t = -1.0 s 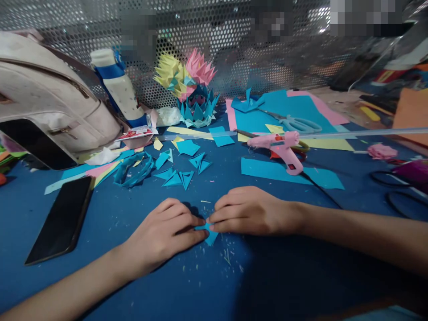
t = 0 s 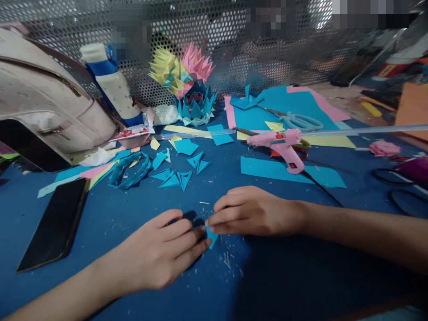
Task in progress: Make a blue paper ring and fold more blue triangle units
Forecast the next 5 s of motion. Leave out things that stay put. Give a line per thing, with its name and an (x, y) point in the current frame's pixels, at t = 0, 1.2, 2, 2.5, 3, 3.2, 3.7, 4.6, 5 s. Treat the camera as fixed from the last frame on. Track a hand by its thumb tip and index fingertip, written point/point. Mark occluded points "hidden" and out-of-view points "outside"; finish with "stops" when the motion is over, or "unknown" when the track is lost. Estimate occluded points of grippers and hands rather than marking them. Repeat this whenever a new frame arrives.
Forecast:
left hand: (198, 252)/(211, 243) (191, 260)/(209, 235) (200, 226)/(195, 229) (199, 219)/(199, 215) (195, 223)/(199, 218) (198, 224)/(199, 225) (194, 249)/(208, 239) (194, 249)/(209, 235) (199, 243)/(211, 234)
right hand: (226, 230)/(214, 233) (226, 233)/(241, 231) (214, 221)/(223, 223) (213, 237)/(227, 229) (214, 226)/(226, 226) (215, 223)/(208, 218) (232, 238)/(209, 232) (223, 243)/(212, 231) (223, 245)/(213, 232)

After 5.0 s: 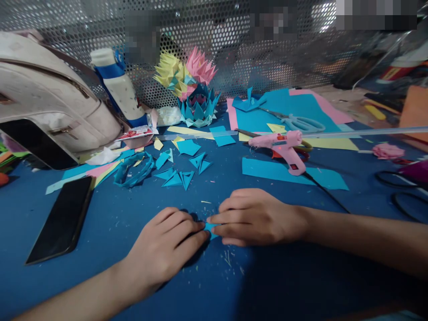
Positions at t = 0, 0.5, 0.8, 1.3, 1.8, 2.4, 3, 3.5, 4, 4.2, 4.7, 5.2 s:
left hand: (200, 240)/(212, 232) (203, 239)/(211, 232) (208, 242)/(211, 233) (208, 240)/(212, 234) (205, 238)/(211, 237) (206, 238)/(207, 241) (214, 266)/(210, 242) (210, 271)/(207, 248) (213, 247)/(203, 229) (209, 232)/(201, 227) (209, 233)/(204, 222) (199, 216)/(202, 221)
right hand: (224, 243)/(214, 230) (224, 233)/(215, 231) (227, 231)/(215, 233) (226, 236)/(220, 238) (227, 236)/(222, 237) (224, 234)/(220, 237) (226, 235)/(220, 235) (212, 244)/(205, 225) (215, 234)/(220, 220) (213, 239)/(216, 220) (212, 227)/(213, 219) (213, 222)/(215, 222)

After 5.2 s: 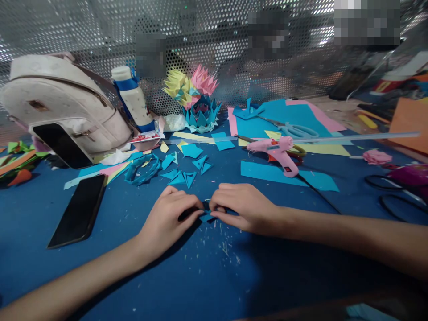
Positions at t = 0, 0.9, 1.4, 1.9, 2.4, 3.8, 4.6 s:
left hand: (201, 209)/(203, 214) (200, 219)/(209, 207) (201, 214)/(202, 221) (195, 227)/(207, 226) (207, 225)/(208, 224) (201, 228)/(208, 228) (205, 249)/(206, 234)
right hand: (212, 214)/(215, 216) (217, 213)/(216, 212) (219, 212)/(217, 218) (221, 220)/(215, 225) (220, 218)/(216, 220) (224, 226)/(226, 234) (217, 223)/(213, 220)

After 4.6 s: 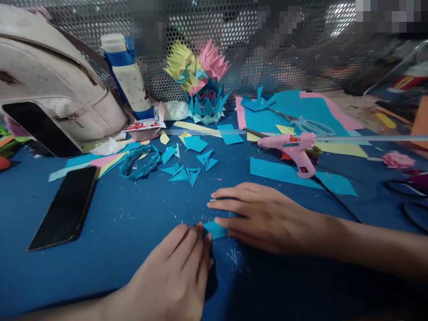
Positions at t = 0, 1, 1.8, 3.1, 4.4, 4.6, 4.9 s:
small blue paper square: (215, 230) (218, 222) (223, 229) stops
left hand: (215, 263)/(213, 242) (214, 224)/(207, 223) (214, 231)/(221, 230) (205, 233)/(218, 223) (206, 235)/(220, 222) (203, 233)/(220, 222) (202, 231)/(220, 222)
right hand: (229, 232)/(221, 226) (225, 212)/(228, 218) (226, 215)/(237, 221) unknown

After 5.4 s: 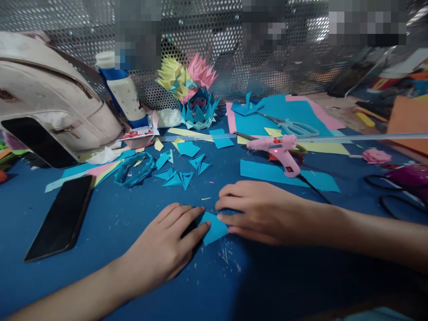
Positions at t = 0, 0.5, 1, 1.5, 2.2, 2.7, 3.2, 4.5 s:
small blue paper square: (213, 228) (215, 228) (217, 226) (215, 239) (212, 227) (209, 232) stops
left hand: (193, 236)/(211, 224) (200, 246)/(213, 238) (197, 248)/(215, 237) (198, 250)/(212, 244) (205, 259)/(221, 242) (204, 256)/(220, 239) (202, 251)/(216, 236) (201, 253)/(216, 236)
right hand: (226, 231)/(227, 227) (218, 222)/(216, 218) (220, 224)/(217, 219) (219, 226)/(225, 228) (218, 222)/(219, 219) (225, 227)/(214, 227) stops

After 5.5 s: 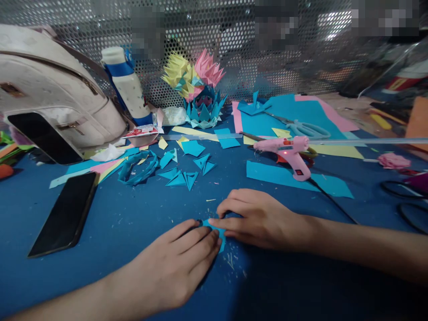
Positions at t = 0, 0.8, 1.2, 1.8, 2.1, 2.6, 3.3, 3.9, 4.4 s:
left hand: (208, 263)/(222, 247) (207, 258)/(219, 241) (208, 261)/(219, 241) (206, 258)/(221, 240) (207, 264)/(221, 242) (208, 268)/(221, 246) (210, 259)/(223, 244) (214, 257)/(218, 247) (210, 248)/(215, 244)
right hand: (223, 232)/(211, 225) (230, 229)/(222, 230) (230, 231)/(221, 231) (229, 225)/(218, 228) (225, 234)/(225, 232) (227, 235)/(229, 232) (233, 241)/(240, 238) (226, 225)/(230, 226) (223, 229)/(224, 225)

